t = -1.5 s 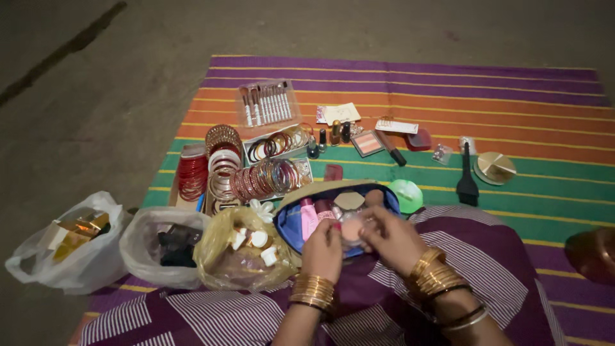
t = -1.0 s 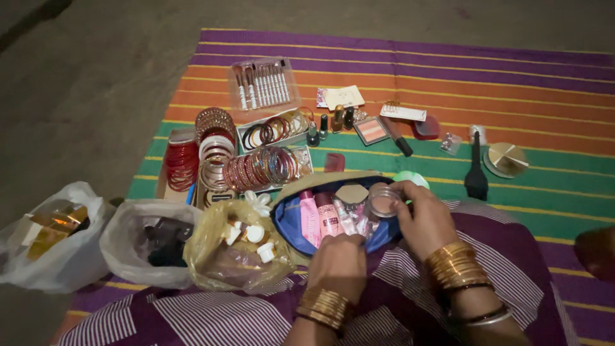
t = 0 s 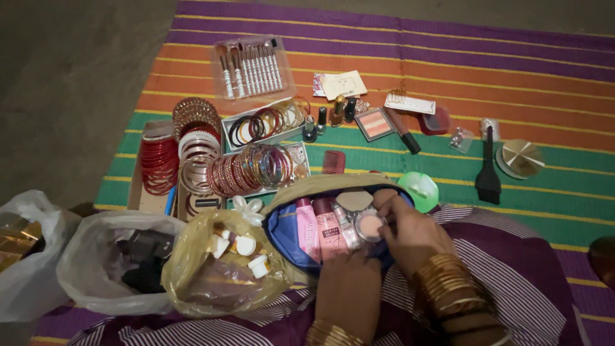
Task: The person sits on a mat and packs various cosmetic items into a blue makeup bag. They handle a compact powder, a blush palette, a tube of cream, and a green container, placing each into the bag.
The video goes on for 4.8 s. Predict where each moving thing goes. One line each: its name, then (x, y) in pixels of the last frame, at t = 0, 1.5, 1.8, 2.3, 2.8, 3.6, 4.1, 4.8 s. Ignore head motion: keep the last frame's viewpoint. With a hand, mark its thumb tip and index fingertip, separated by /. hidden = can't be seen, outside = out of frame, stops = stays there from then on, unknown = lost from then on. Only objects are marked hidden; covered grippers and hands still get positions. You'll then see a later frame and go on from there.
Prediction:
square striped blush palette: (374, 123) (374, 123) (374, 123) (374, 123) (374, 123) (373, 128) (373, 130) (380, 158)
blue makeup bag with beige lid: (334, 219) (337, 224) (336, 224) (334, 231) (330, 224) (335, 226) (338, 231) (339, 234)
left hand: (373, 276)/(371, 275) (374, 278)/(372, 277) (373, 278)/(372, 275) (349, 248)/(345, 240) (344, 239)/(342, 218) (364, 229)/(359, 214) (356, 233)/(353, 222) (343, 206)/(347, 202)
right hand: (379, 226)/(385, 211) (382, 231)/(387, 217) (382, 235)/(384, 218) (376, 242)/(377, 222) (372, 235)/(374, 218) (370, 151)/(374, 127) (364, 149)/(386, 125) (389, 176)/(390, 166)

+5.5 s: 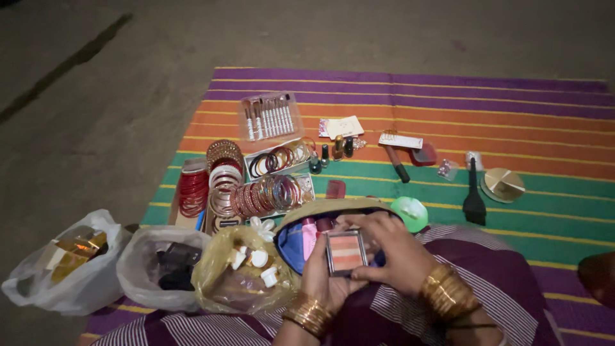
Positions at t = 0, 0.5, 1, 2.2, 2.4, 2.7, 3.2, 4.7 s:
square striped blush palette: (346, 252) (343, 254) (343, 255) (350, 258) (352, 259) (355, 261) (357, 269) (359, 269)
left hand: (320, 233)/(348, 225) (318, 235)/(347, 229) (317, 229)/(349, 220) (326, 230)/(359, 233) (330, 227)/(365, 241) (336, 228)/(375, 238) (338, 234)/(376, 250) (341, 234)/(380, 249)
right hand: (356, 277)/(346, 214) (346, 281)/(335, 228) (349, 279)/(334, 229) (358, 259)/(340, 231) (366, 235)/(350, 229) (380, 217)/(372, 226) (369, 221)/(373, 222) (365, 230)/(371, 219)

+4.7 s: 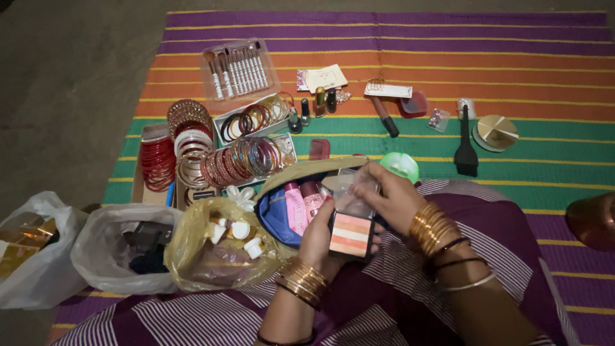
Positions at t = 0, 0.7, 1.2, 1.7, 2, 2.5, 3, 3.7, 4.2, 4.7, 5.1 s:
square striped blush palette: (351, 235) (345, 227) (346, 228) (346, 227) (347, 228) (348, 230) (351, 230) (352, 230) (348, 227) (346, 224) (328, 210)
left hand: (329, 198)/(371, 212) (322, 195)/(358, 189) (324, 193)/(366, 203) (324, 193)/(362, 197) (323, 195)/(363, 205) (324, 195)/(364, 205) (327, 196)/(362, 196) (331, 197)/(364, 196) (321, 193)/(363, 201) (321, 193)/(364, 208) (299, 187)/(331, 175)
right hand: (355, 192)/(361, 180) (359, 185)/(356, 169) (359, 180)/(356, 173) (352, 197)/(351, 175) (354, 194)/(351, 174) (352, 198)/(356, 180) (351, 183)/(360, 177) (356, 174)/(363, 180) (365, 171)/(356, 170) (364, 169)/(356, 163) (366, 176)/(355, 164)

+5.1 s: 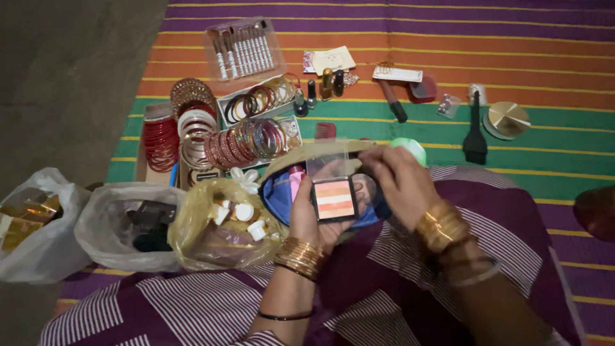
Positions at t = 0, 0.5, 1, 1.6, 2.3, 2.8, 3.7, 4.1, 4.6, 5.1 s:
left hand: (306, 175)/(338, 163) (302, 172)/(331, 156) (296, 172)/(325, 156) (299, 172)/(325, 153) (298, 171)/(324, 151) (301, 172)/(328, 151) (303, 171)/(327, 147) (314, 170)/(339, 148) (306, 172)/(330, 149) (297, 172)/(323, 149)
right hand: (375, 165)/(364, 152) (378, 211)/(341, 167) (381, 247)/(349, 197) (351, 255)/(338, 213) (352, 257)/(327, 221) (352, 258)/(328, 223) (353, 257)/(321, 214) (346, 247)/(322, 196) (347, 252)/(317, 201) (370, 224)/(347, 206)

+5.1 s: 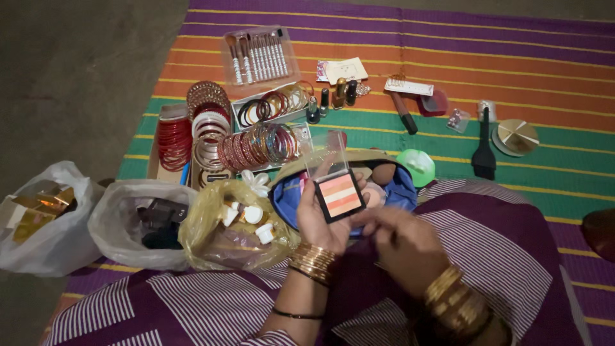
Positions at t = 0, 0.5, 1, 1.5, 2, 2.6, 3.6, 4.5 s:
square striped blush palette: (339, 195) (349, 213) (356, 214) (354, 206) (350, 204) (332, 193) (338, 192) (340, 185)
left hand: (308, 177)/(333, 154) (325, 188)/(365, 189) (332, 187)/(371, 187) (334, 184)/(368, 185) (330, 186)/(365, 188) (314, 181)/(331, 161) (331, 183)/(339, 161) (335, 190)/(332, 167)
right hand: (379, 229)/(356, 212) (373, 160)/(362, 162) (376, 157)/(362, 164) (381, 151)/(368, 156) (381, 156)/(369, 155) (360, 206)/(352, 195) (362, 203)/(363, 186) (365, 194)/(360, 184)

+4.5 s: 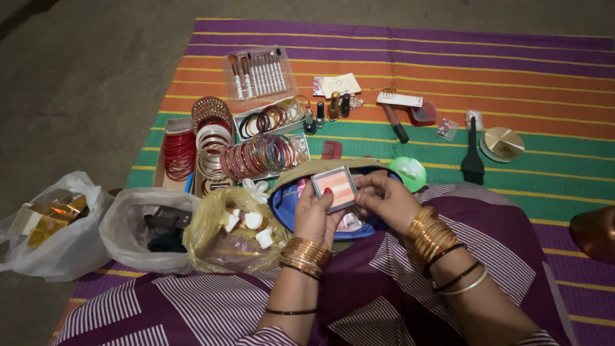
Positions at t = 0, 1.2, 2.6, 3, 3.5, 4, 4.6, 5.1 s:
round clear compact with peach powder: hidden (361, 200) (367, 198) (366, 190) (347, 198) (340, 199) (334, 199) (304, 192)
square striped blush palette: (335, 188) (325, 194) (326, 198) (326, 199) (330, 201) (335, 202) (328, 201) (301, 192)
left hand: (330, 192)/(327, 171) (323, 196)/(310, 179) (320, 193)/(315, 181) (312, 190)/(318, 183) (323, 186)/(327, 182) (342, 195)/(336, 188) (331, 192)/(324, 185) (304, 187)/(287, 179)
right hand: (358, 197)/(354, 187) (365, 205)/(363, 182) (371, 193)/(371, 181) (377, 183)/(375, 173) (358, 194)/(355, 185) (351, 199)/(354, 187) (360, 191)/(359, 187) (374, 211)/(376, 210)

